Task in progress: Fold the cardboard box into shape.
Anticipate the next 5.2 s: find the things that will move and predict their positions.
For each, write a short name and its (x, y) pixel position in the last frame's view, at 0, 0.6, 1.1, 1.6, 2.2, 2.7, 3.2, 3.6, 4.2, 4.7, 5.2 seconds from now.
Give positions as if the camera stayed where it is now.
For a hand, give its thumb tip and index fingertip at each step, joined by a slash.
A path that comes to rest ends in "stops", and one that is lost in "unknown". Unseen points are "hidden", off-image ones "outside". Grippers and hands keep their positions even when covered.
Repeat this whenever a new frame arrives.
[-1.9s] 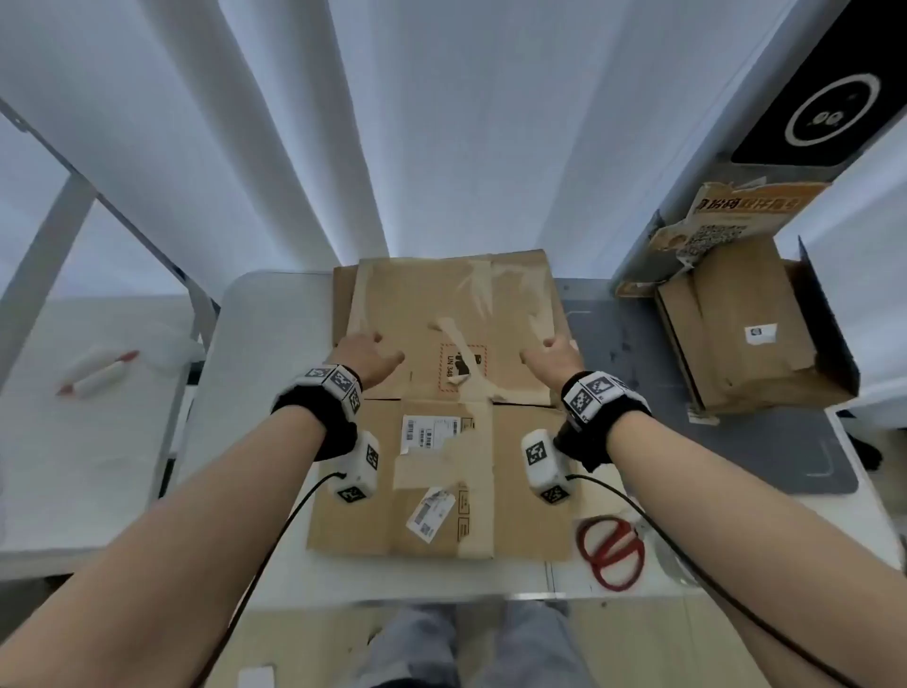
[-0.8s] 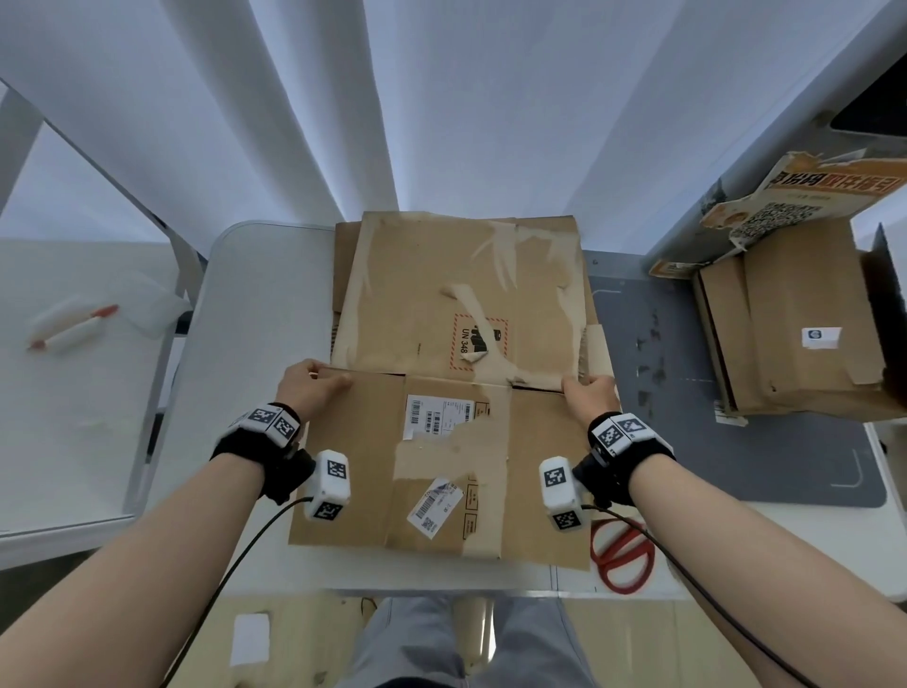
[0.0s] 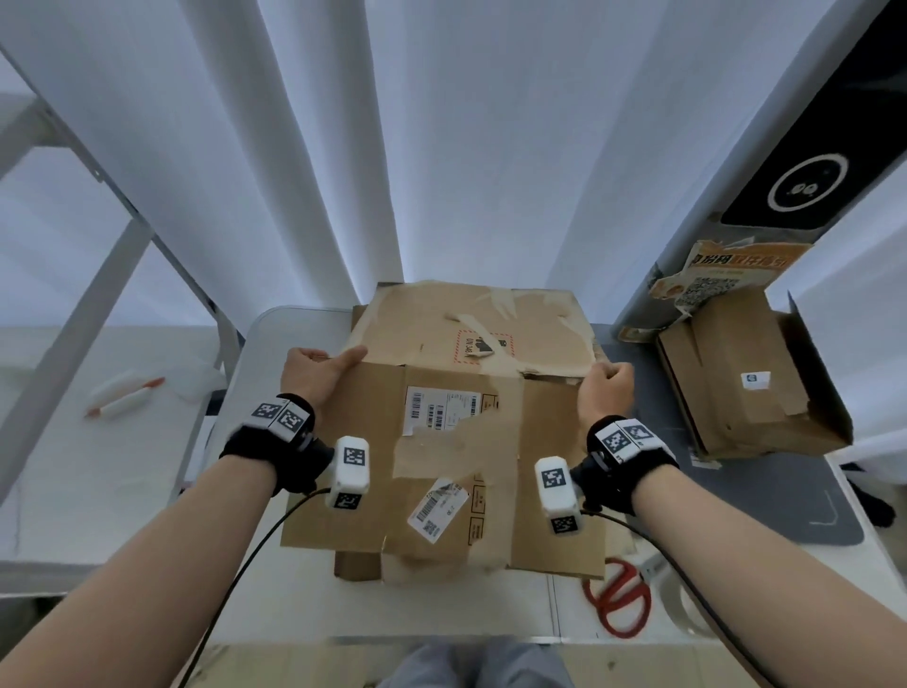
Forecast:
brown cardboard box with shipping labels: (456, 423) (478, 408) (491, 364) (450, 322) (450, 339) (454, 339) (446, 333) (445, 333) (444, 333) (447, 329) (459, 331)
left hand: (367, 342)/(329, 353) (332, 300)/(327, 310) (370, 185)/(359, 164) (508, 128)/(511, 106) (574, 326)/(567, 286) (443, 371)/(449, 327) (379, 324)/(365, 307) (381, 329)/(362, 296) (415, 319)/(417, 320) (448, 268)/(464, 155) (455, 352)/(448, 300)
right hand: (610, 370)/(603, 373) (668, 309)/(656, 315) (697, 331)/(685, 329) (586, 350)/(576, 351) (536, 270)/(553, 240) (564, 287)/(559, 243) (570, 292)/(558, 238) (564, 297)/(563, 250) (520, 333)/(521, 318) (507, 354)/(515, 348) (521, 343)/(525, 348)

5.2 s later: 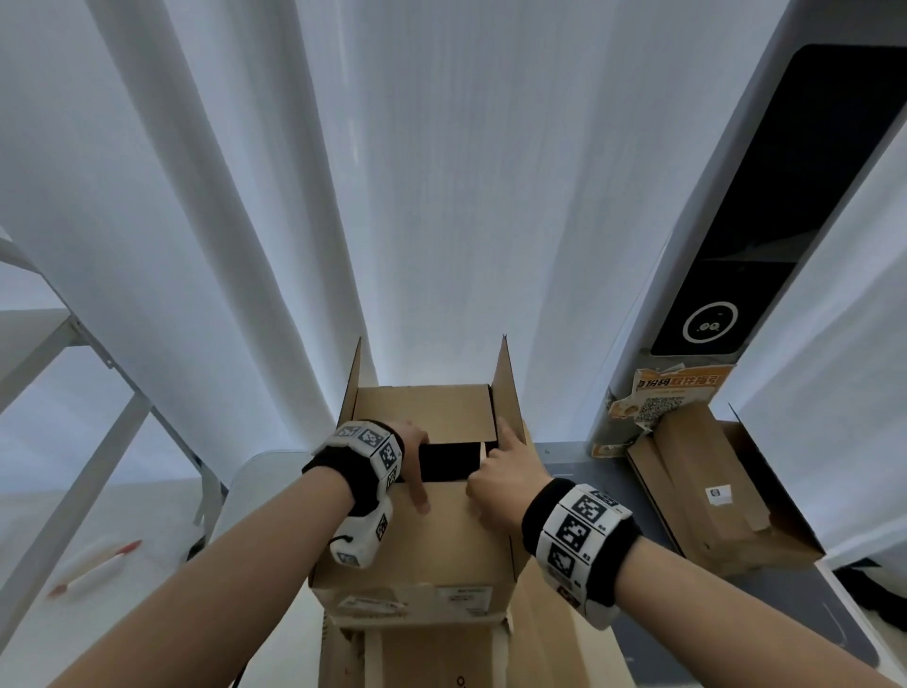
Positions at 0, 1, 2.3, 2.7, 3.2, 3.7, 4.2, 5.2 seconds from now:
brown cardboard box with shipping labels: (429, 482) (479, 485) (466, 488) (468, 491) (466, 489) (458, 485) (452, 483) (418, 483)
left hand: (426, 504)/(420, 448) (484, 522)/(472, 455) (464, 434)/(441, 372) (480, 493)/(470, 444) (504, 496)/(473, 442) (542, 454)/(476, 414) (542, 461)/(470, 412) (515, 475)/(448, 425)
right hand: (485, 492)/(490, 495) (577, 432)/(576, 370) (490, 496)/(499, 441) (492, 499)/(501, 445) (506, 484)/(507, 436) (545, 457)/(528, 448) (563, 477)/(553, 447) (494, 536)/(489, 553)

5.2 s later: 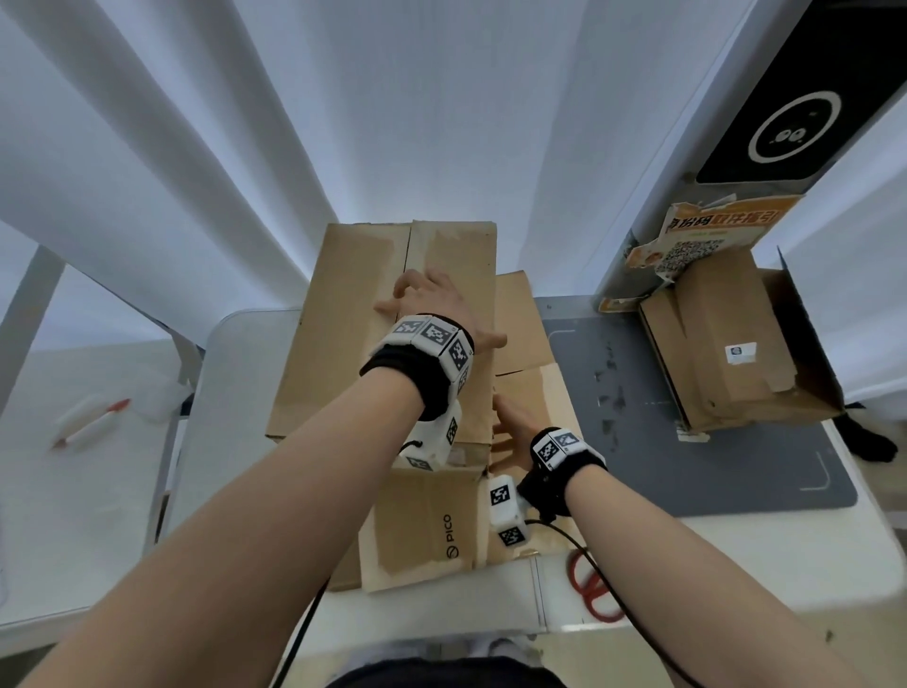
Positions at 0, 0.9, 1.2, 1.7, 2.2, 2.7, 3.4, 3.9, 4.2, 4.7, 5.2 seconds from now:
brown cardboard box with shipping labels: (394, 345) (369, 345) (361, 330) (362, 284) (498, 257) (470, 320) (476, 363) (447, 386) (452, 384) (458, 382) (463, 387)
left hand: (504, 336)/(426, 279) (410, 317)/(356, 260) (375, 295)/(319, 241) (356, 233)/(299, 184) (448, 244)/(383, 206) (398, 324)/(437, 353) (380, 332)/(375, 361) (386, 350)/(361, 330) (360, 358)/(354, 342) (351, 345)/(359, 326) (340, 348)/(355, 285)
right hand: (481, 397)/(477, 412) (450, 399)/(447, 420) (450, 391)/(447, 414) (466, 348)/(455, 364) (606, 300)/(609, 304) (546, 277)/(555, 272) (408, 366)/(410, 338) (469, 335)/(489, 312) (573, 362)/(598, 328) (598, 365)/(593, 370) (612, 397)/(640, 360)

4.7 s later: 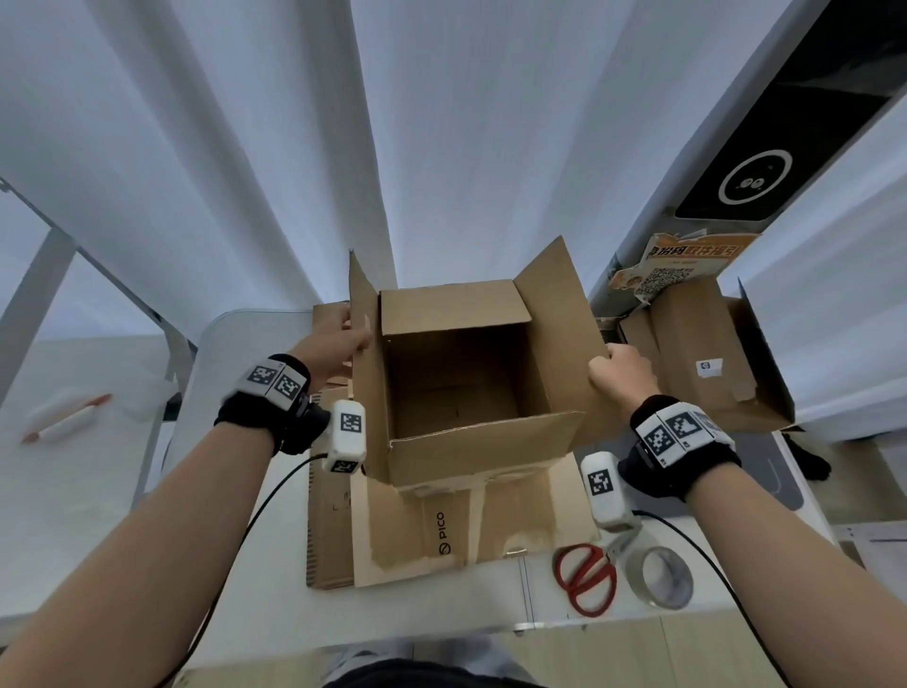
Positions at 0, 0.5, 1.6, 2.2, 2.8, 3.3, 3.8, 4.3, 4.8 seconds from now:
left hand: (369, 342)/(376, 324) (358, 344)/(375, 286) (455, 410)/(450, 339) (447, 423)/(453, 341) (447, 426)/(449, 334) (452, 441)/(433, 360) (455, 476)/(454, 376) (458, 473)/(449, 399) (460, 472)/(451, 401)
right hand: (595, 369)/(589, 373) (605, 399)/(628, 367) (500, 427)/(528, 395) (497, 440)/(506, 380) (512, 474)/(502, 398) (514, 470)/(507, 423) (514, 473)/(518, 410) (574, 420)/(614, 387) (621, 400)/(625, 397)

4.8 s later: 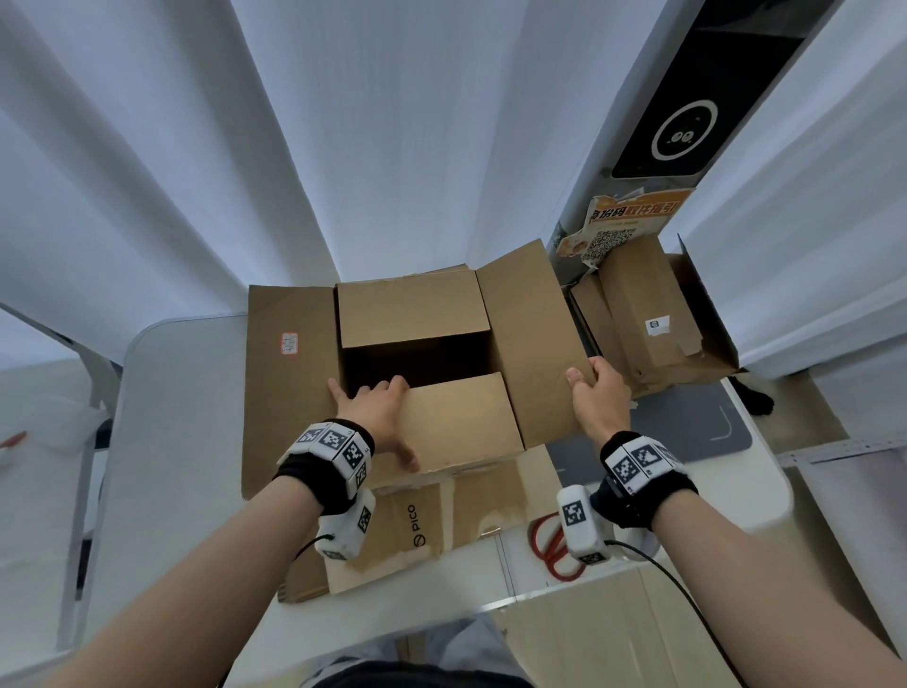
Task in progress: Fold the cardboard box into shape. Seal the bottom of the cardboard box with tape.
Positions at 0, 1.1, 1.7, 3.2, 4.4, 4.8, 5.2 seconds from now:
brown cardboard box with shipping labels: (422, 372) (400, 380) (395, 384) (425, 371) (421, 375) (422, 372) (425, 368)
roll of clear packing tape: hidden hidden hidden (635, 528) (469, 331) (454, 336) (451, 335)
left hand: (422, 464)/(407, 392) (393, 413)/(373, 352) (357, 379)/(354, 329) (467, 452)/(441, 356) (463, 424)/(437, 352) (456, 337)/(427, 298) (460, 334)/(445, 304)
right hand: (575, 370)/(579, 366) (441, 431)/(459, 361) (440, 456)/(456, 380) (598, 538)/(608, 540) (483, 353)/(477, 346) (466, 358)/(458, 348) (457, 353)/(452, 339)

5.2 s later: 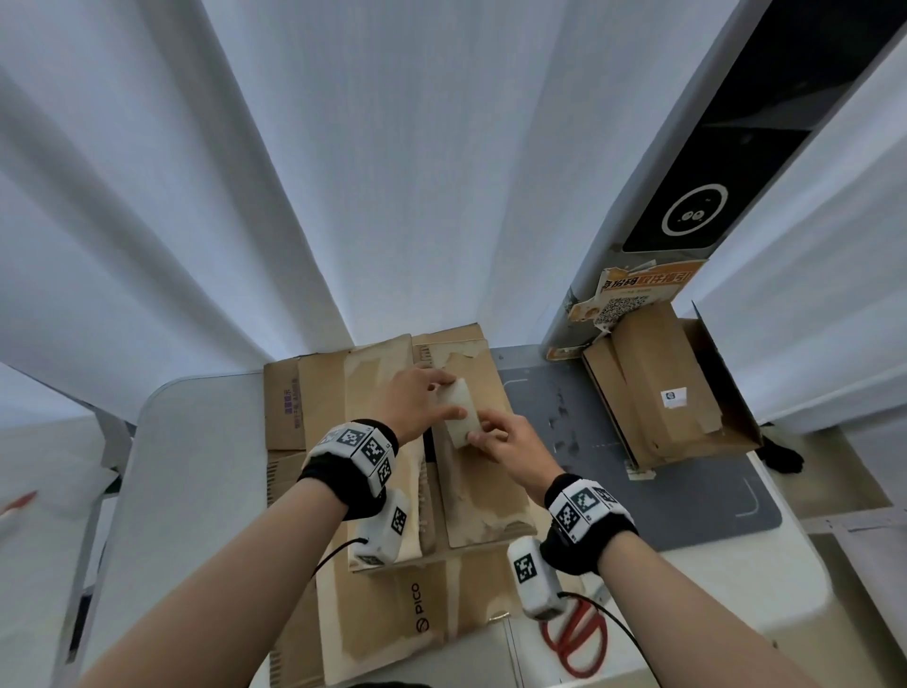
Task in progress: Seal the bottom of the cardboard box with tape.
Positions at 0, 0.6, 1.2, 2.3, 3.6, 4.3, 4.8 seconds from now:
roll of clear packing tape: (459, 411) (473, 395) (471, 393) (473, 392) (485, 370) (483, 386) (493, 414)
left hand: (468, 413)/(454, 379) (470, 413)/(474, 369) (480, 430)/(483, 353) (488, 409)/(480, 368) (455, 385)/(450, 384) (458, 385)/(451, 377) (467, 394)/(471, 382)
right hand: (465, 431)/(460, 414) (487, 381)/(469, 383) (493, 366)/(471, 369) (496, 370)/(472, 368) (515, 363)/(494, 356) (511, 373)/(519, 361) (494, 379)/(497, 388)

